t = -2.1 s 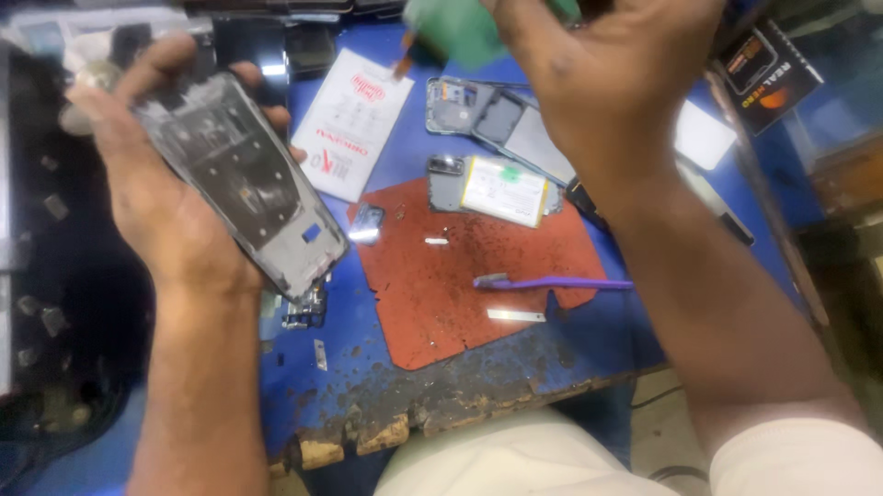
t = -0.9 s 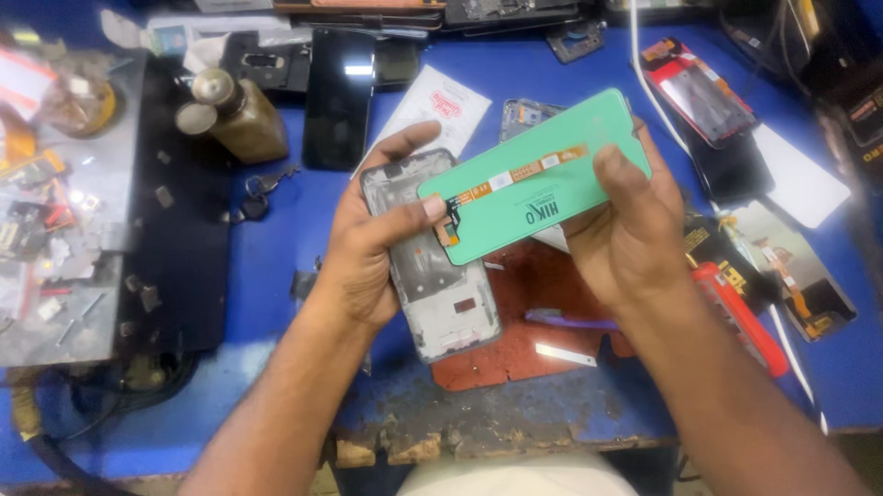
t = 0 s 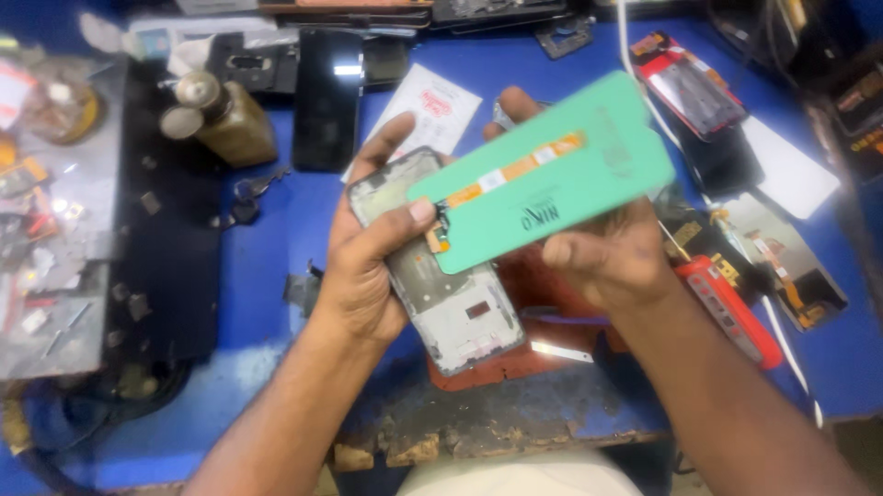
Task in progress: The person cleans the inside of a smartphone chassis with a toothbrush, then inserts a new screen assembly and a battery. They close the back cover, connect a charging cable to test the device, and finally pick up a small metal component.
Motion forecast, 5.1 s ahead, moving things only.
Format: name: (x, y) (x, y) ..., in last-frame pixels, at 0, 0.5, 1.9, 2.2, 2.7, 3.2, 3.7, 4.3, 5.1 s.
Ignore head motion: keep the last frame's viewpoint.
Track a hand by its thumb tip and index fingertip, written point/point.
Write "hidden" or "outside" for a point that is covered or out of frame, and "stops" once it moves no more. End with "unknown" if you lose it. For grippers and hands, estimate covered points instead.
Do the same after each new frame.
smartphone chassis: (439, 270) (328, 206) (362, 226) (378, 234) (379, 235) (384, 233) (367, 206) (372, 219) (377, 244)
screen assembly with green backing: (541, 172) (575, 172) (464, 205) (401, 220) (398, 225) (386, 230) (367, 205) (372, 217) hidden
left hand: (429, 212)/(408, 127) (184, 153)/(280, 101) (269, 240)/(337, 125) (312, 255)/(380, 143) (303, 254)/(376, 142) (400, 195)/(371, 127) (335, 175)/(329, 106) (347, 177)/(323, 115) (261, 181)/(365, 124)
right hand: (551, 248)/(557, 117) (527, 258)/(561, 133) (433, 298)/(484, 194) (412, 292)/(430, 203) (409, 297)/(418, 219) (428, 278)/(407, 236) (452, 263)/(441, 242) (453, 258)/(439, 249) (423, 377)/(416, 290)

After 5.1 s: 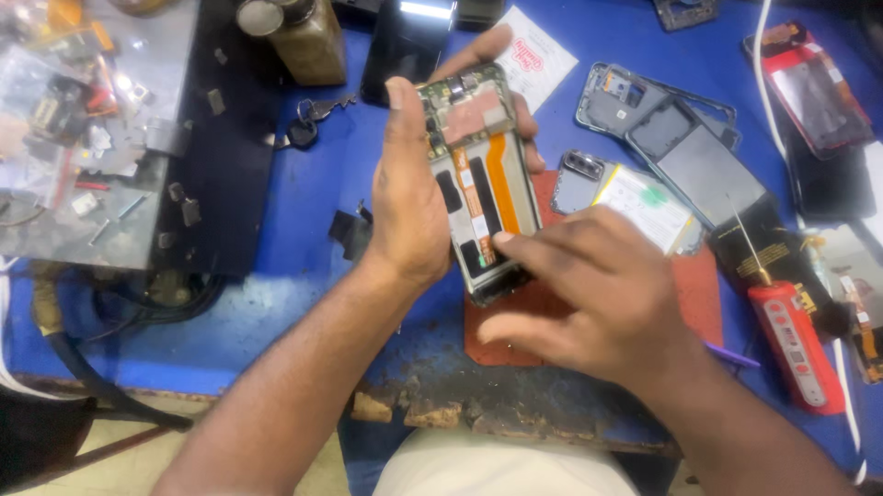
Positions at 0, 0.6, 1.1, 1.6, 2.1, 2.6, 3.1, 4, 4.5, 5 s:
smartphone chassis: (479, 183) (536, 239) (544, 220) (541, 217) (540, 216) (534, 218) (533, 219) (487, 187) (516, 209) (540, 192)
left hand: (386, 84)/(497, 49) (502, 138)/(585, 142) (507, 162)/(566, 120) (507, 158)/(561, 108) (509, 164)/(559, 113) (493, 142)/(562, 113) (500, 145)/(560, 119) (394, 82)/(508, 68) (441, 111)/(557, 106) (475, 120)/(535, 77)
right hand: (490, 330)/(509, 240) (535, 231)/(547, 215) (538, 229)/(551, 204) (532, 229)/(543, 196) (529, 233)/(535, 194) (549, 226)/(535, 191) (548, 225)/(534, 192) (539, 229)/(538, 178) (503, 267)/(498, 238) (523, 249)/(521, 220)

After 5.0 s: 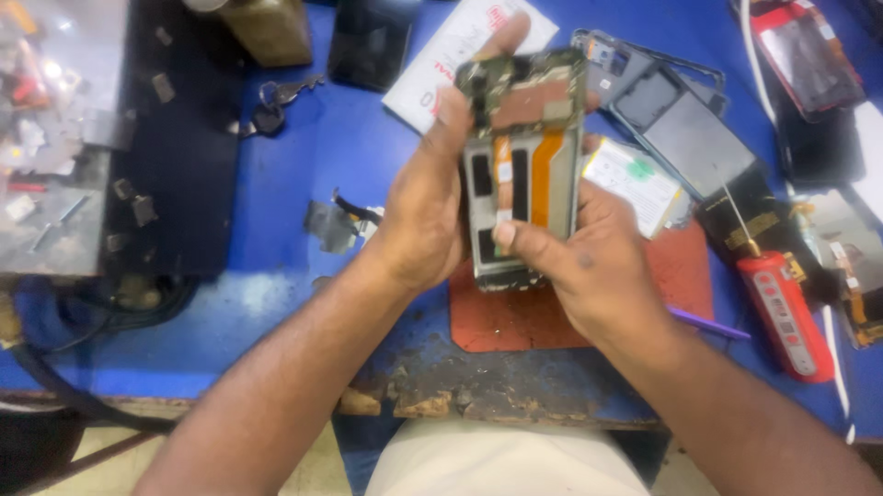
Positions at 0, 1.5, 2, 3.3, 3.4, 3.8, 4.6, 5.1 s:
smartphone chassis: (521, 168) (520, 161) (471, 124) (470, 123) (474, 123) (474, 124) (482, 129) (484, 129)
white phone battery: (635, 183) (635, 183) (635, 183) (627, 181) (630, 183) (653, 163) (659, 172) (695, 183)
left hand: (440, 88)/(512, 39) (496, 137)/(518, 109) (449, 97)/(461, 64) (452, 95)/(470, 58) (455, 95)/(474, 58) (457, 97)/(475, 60) (466, 99)/(485, 61) (466, 97)/(486, 59)
right hand: (506, 229)/(503, 198) (500, 216)/(507, 193) (588, 176)/(590, 136) (623, 221)/(636, 137) (623, 219)/(637, 139) (656, 186)/(662, 147) (651, 185)/(645, 121) (661, 174)/(695, 121)

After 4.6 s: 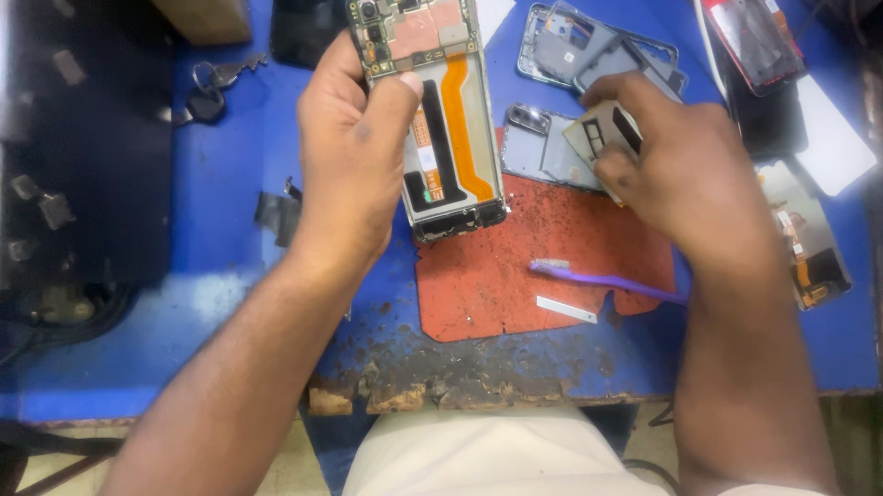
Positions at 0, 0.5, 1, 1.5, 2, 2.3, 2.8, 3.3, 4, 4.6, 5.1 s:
smartphone chassis: (429, 107) (431, 107) (443, 115) (441, 110) (436, 96) (437, 97) (437, 94) (434, 89) (425, 106) (460, 102) (465, 109)
white phone battery: (611, 146) (647, 155) (658, 107) (626, 79) (652, 51) (649, 56) (636, 56) (582, 82) (657, 47) (489, 119) (481, 125)
left hand: (409, 75)/(425, 34) (409, 73)/(426, 32) (421, 86)/(436, 44) (420, 82)/(435, 39) (417, 75)/(419, 27) (415, 77)/(421, 27) (420, 73)/(416, 26) (433, 94)/outside (395, 54)/(433, 87) (374, 78)/outside (385, 89)/(374, 9)
right hand: (605, 160)/(595, 95) (614, 149)/(643, 93) (674, 102)/(705, 16) (685, 46)/(664, 31) (667, 50)/(643, 10) (642, 64)/(638, 31) (646, 58)/(625, 2) (579, 107)/(581, 47) (675, 51)/outside (486, 185)/(475, 115) (474, 189)/(468, 124)

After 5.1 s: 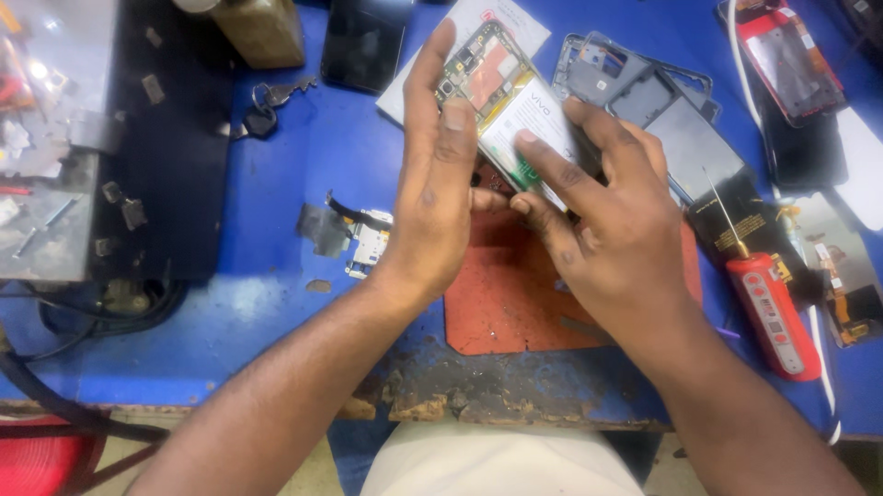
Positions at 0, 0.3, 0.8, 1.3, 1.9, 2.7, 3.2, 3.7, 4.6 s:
smartphone chassis: (521, 127) (528, 131) (524, 117) (498, 134) (525, 182) (473, 122) (490, 115) (525, 171) (529, 175)
screen assembly with green backing: hidden hidden hidden hidden hidden hidden (480, 121) (522, 170) (527, 175)
white phone battery: (535, 142) (541, 145) (544, 146) (516, 165) (530, 213) (492, 146) hidden hidden hidden
left hand: (451, 105)/(439, 28) (512, 132)/(464, 36) (508, 128)/(449, 20) (528, 157)/(540, 81) (550, 197)/(560, 175) (500, 129)/(503, 80) (482, 118)/(455, 41) (554, 174)/(526, 91) (561, 182)/(535, 98)
right hand: (519, 203)/(521, 140) (513, 197)/(521, 145) (586, 158)/(577, 144) (564, 184)/(564, 175) (583, 178)/(560, 142) (521, 215)/(544, 139) (544, 222)/(540, 163) (581, 198)/(580, 189) (576, 201)/(582, 200)

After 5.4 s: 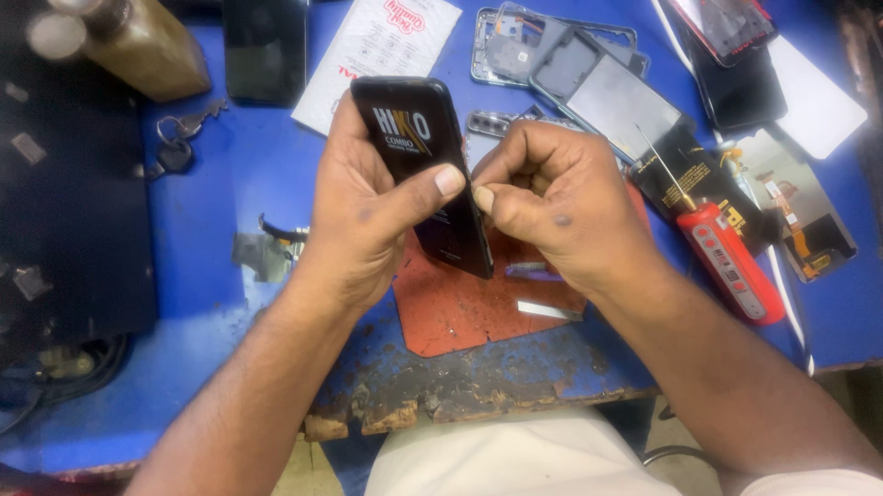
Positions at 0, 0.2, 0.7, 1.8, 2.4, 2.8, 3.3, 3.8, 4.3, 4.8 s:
smartphone chassis: (425, 176) (424, 176) (425, 176) (426, 176) (427, 176) (427, 177) (428, 175) (424, 169) (420, 123) (471, 162)
screen assembly with green backing: (422, 176) (423, 176) (424, 176) (424, 176) (425, 176) (426, 177) (425, 175) (422, 169) (420, 122) (465, 154)
left hand: (454, 176)/(416, 98) (454, 175)/(416, 97) (457, 175)/(416, 98) (458, 174)/(417, 96) (458, 174)/(417, 97) (458, 174)/(417, 97) (456, 174)/(419, 97) (454, 165)/(413, 89) (393, 121)/(368, 44) (409, 121)/(442, 118)
right hand: (481, 194)/(489, 190) (481, 194)/(489, 191) (484, 193)/(489, 190) (482, 190)/(487, 187) (485, 191)/(491, 187) (484, 191)/(490, 187) (484, 191)/(490, 187) (485, 178)/(484, 170) (474, 175)/(467, 117) (524, 143)/(500, 156)

